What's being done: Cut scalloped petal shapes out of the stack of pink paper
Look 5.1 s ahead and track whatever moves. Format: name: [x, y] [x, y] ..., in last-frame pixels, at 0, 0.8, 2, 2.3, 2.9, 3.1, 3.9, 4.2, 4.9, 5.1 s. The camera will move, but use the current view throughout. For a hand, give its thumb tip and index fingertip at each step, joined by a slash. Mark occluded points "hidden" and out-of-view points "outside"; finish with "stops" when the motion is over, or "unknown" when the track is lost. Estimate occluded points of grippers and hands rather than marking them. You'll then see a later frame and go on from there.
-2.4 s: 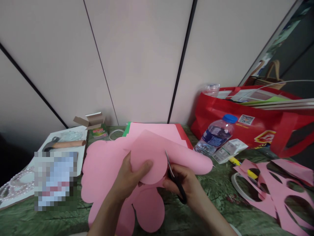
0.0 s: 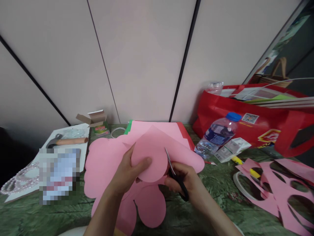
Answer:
left hand: [153, 156]/[150, 148] [153, 152]/[152, 155] [145, 148]/[143, 155] [146, 149]/[142, 158] [150, 154]/[142, 164] [150, 155]/[140, 166] stops
right hand: [161, 180]/[168, 181] [160, 181]/[166, 179] [158, 184]/[164, 183] [157, 185]/[161, 176] [161, 188]/[163, 184] [162, 187]/[164, 185] [162, 188]/[164, 184] [164, 189]/[164, 183] stops

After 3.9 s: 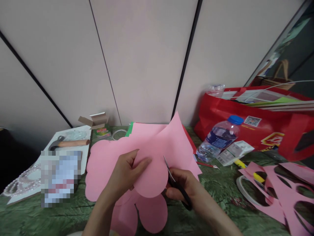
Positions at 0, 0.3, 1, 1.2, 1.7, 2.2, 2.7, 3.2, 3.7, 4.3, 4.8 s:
black-handled scissors: [176, 184] [177, 184] [176, 184] [176, 183] [176, 183] [175, 184] [185, 176] [185, 179] [182, 174] stops
pink paper sheet with a round cut: [159, 154] [160, 154] [159, 155] [159, 154] [158, 155] [157, 156] [166, 156] [189, 156] [195, 159] [190, 154] [189, 154]
left hand: [151, 158]/[141, 169] [151, 159]/[143, 169] [151, 158]/[141, 169] [151, 159]/[142, 169] [150, 159]/[145, 168] [150, 161]/[143, 168] [156, 159]/[157, 156] [171, 165]/[172, 159] [169, 161]/[169, 166] [169, 162]/[170, 165] [169, 162]/[171, 166]
right hand: [164, 192]/[166, 188] [166, 193]/[166, 187] [166, 193]/[167, 189] [166, 194]/[167, 190] [165, 194]/[167, 191] [165, 195]/[166, 192] [168, 177]/[176, 181] [168, 177]/[173, 176] [172, 173]/[171, 176] [172, 174]/[172, 175] [171, 175]/[170, 176]

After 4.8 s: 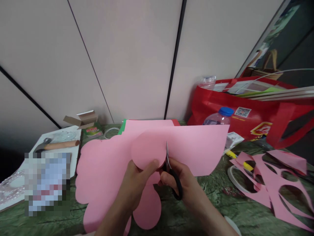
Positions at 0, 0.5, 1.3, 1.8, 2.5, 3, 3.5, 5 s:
pink paper sheet with a round cut: [179, 150] [178, 152] [177, 154] [177, 155] [177, 155] [176, 156] [175, 158] [180, 160]
left hand: [159, 160]/[161, 163] [159, 160]/[160, 162] [156, 162]/[158, 165] [156, 161]/[157, 167] [156, 161]/[158, 166] [155, 161]/[159, 166] [152, 157]/[152, 172] [153, 161]/[153, 170]
right hand: [159, 173]/[159, 174] [158, 171]/[160, 173] [158, 171]/[161, 175] [157, 172]/[161, 176] [158, 173]/[161, 179] [157, 174]/[161, 179] [156, 178]/[158, 182] [155, 176]/[159, 180]

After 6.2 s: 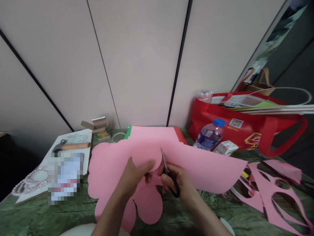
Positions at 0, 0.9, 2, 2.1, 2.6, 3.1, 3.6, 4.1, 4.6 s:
black-handled scissors: [169, 174] [148, 181] [155, 182] [154, 182] [156, 180] [154, 180] [155, 178] [155, 180] [156, 177]
pink paper sheet with a round cut: [183, 165] [158, 169] [144, 172] [144, 171] [147, 172] [147, 185] [148, 179] [150, 177] [150, 177]
left hand: [155, 160]/[150, 172] [136, 171]/[136, 180] [140, 173]/[139, 175] [141, 174]/[140, 177] [142, 175]/[142, 181] [140, 169]/[140, 176] [140, 170]/[145, 168] [142, 170]/[141, 181] [145, 173]/[147, 189]
right hand: [159, 175]/[161, 179] [135, 185]/[139, 188] [144, 189]/[148, 188] [144, 190]/[148, 188] [145, 186]/[148, 187] [145, 180]/[146, 186] [148, 175]/[146, 169] [145, 183]/[145, 183] [150, 181]/[146, 182]

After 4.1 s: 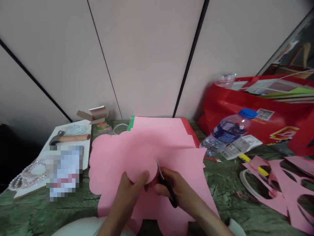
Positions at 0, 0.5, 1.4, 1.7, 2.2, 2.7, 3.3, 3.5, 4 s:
left hand: [149, 169]/[148, 183] [152, 173]/[155, 193] [152, 176]/[155, 194] [151, 178]/[153, 196] [153, 177]/[153, 197] [153, 176]/[152, 197] stops
right hand: [154, 189]/[152, 186] [160, 188]/[154, 186] [158, 189]/[153, 188] [157, 190]/[153, 188] [158, 189]/[153, 189] [156, 187]/[160, 189] stops

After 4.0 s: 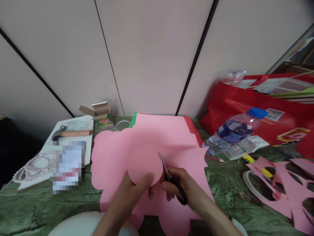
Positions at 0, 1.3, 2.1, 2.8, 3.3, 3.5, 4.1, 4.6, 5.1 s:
left hand: [154, 173]/[153, 194] [155, 174]/[149, 199] [153, 174]/[146, 199] [151, 172]/[144, 200] [151, 171]/[143, 197] [150, 168]/[143, 196] [156, 173]/[146, 198] [157, 173]/[153, 201] [156, 175]/[151, 202]
right hand: [160, 184]/[163, 188] [158, 189]/[161, 185] [157, 189]/[163, 186] [157, 187]/[162, 187] [156, 188]/[163, 187] [157, 187]/[164, 188] [157, 190]/[163, 183] stops

